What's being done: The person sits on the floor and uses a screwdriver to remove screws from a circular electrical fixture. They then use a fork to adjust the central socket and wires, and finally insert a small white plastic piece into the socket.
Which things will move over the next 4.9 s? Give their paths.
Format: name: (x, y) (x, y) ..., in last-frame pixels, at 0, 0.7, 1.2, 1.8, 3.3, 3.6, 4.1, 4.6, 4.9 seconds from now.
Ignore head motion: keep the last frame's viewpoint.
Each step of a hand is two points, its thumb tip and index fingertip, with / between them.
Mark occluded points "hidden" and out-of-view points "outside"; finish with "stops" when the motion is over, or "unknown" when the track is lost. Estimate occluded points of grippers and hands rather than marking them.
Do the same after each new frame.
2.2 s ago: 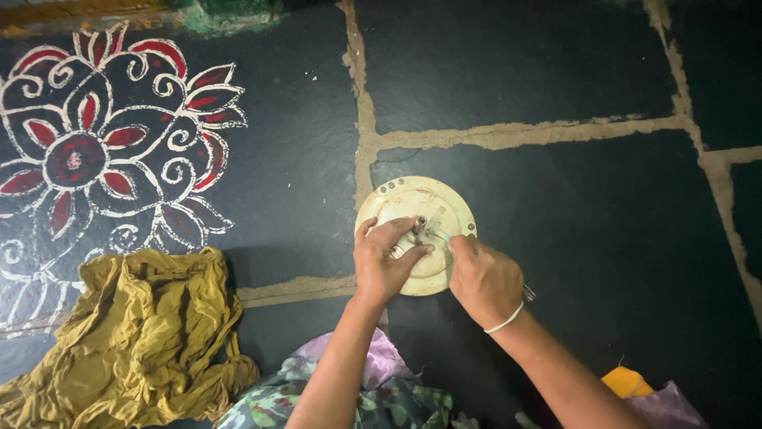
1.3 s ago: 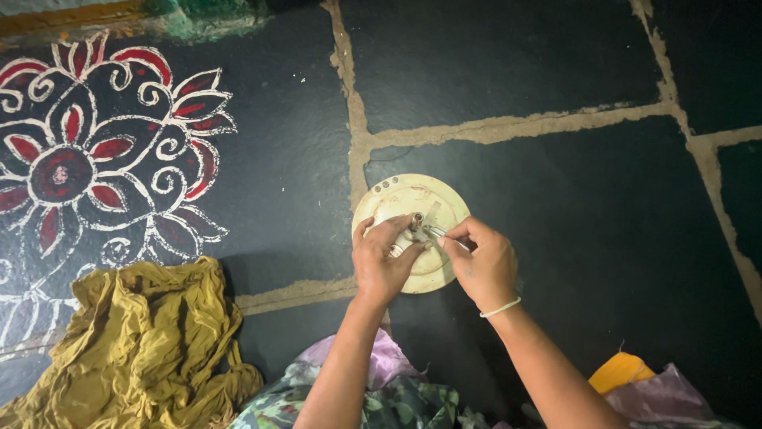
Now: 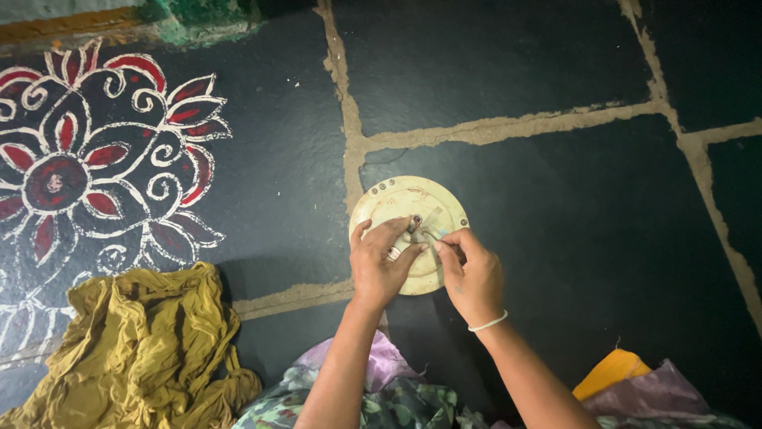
metal fork: (462, 261) (486, 252) (481, 263) (493, 277) (470, 249) (463, 235) (456, 232) stops
left hand: (423, 247)/(410, 222) (424, 247)/(411, 222) (423, 246)/(410, 221) (428, 253)/(411, 224) (429, 271)/(424, 256) (411, 256)/(402, 237) (429, 252)/(404, 222) (428, 248)/(404, 221) (425, 245)/(402, 220)
right hand: (438, 243)/(444, 244) (450, 244)/(440, 237) (453, 248)/(451, 234) (481, 253)/(474, 248) (444, 245)/(441, 239) (435, 234)/(432, 226) (428, 229)/(426, 223) stops

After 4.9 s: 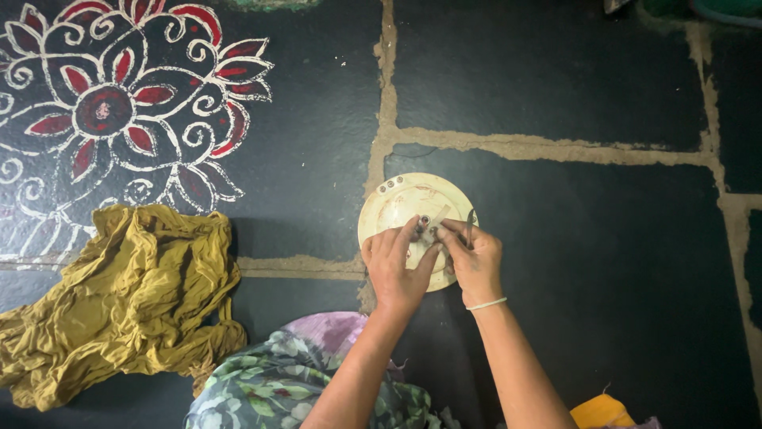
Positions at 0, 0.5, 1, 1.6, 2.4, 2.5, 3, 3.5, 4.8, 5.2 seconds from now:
metal fork: (469, 241) (470, 240) (472, 242) (469, 240) (479, 276) (480, 276) (483, 277) (482, 276) (477, 256) (483, 257)
left hand: (434, 247)/(417, 218) (432, 248)/(419, 218) (433, 247)/(420, 219) (429, 246)/(421, 212) (431, 246)/(417, 217) (431, 246)/(416, 222) (432, 249)/(424, 238) (435, 246)/(426, 237) (436, 244)/(421, 239) (434, 245)/(419, 239)
right hand: (441, 232)/(439, 225) (442, 235)/(438, 229) (443, 234)/(440, 226) (441, 232)/(438, 227) (464, 258)/(465, 251) (462, 262)/(463, 249) (464, 263)/(464, 255) (463, 260)/(461, 253) (459, 245)/(456, 236) (458, 242)/(454, 236)

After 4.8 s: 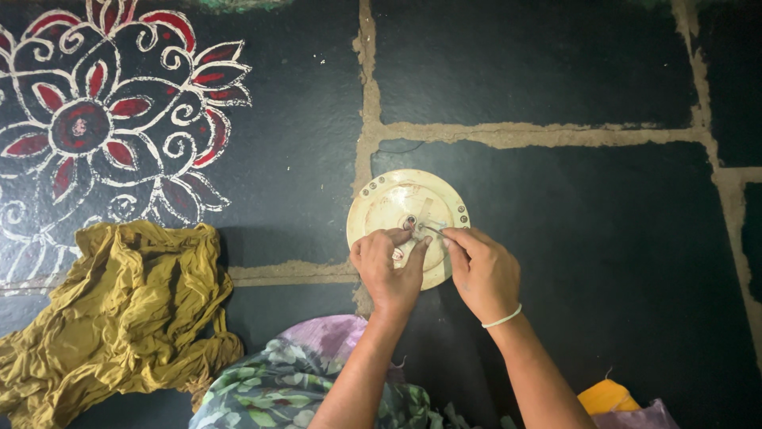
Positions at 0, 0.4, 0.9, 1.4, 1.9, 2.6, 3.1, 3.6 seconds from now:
metal fork: (468, 250) (473, 251) (470, 256) (470, 254) (471, 251) (471, 244) (488, 238) (485, 237)

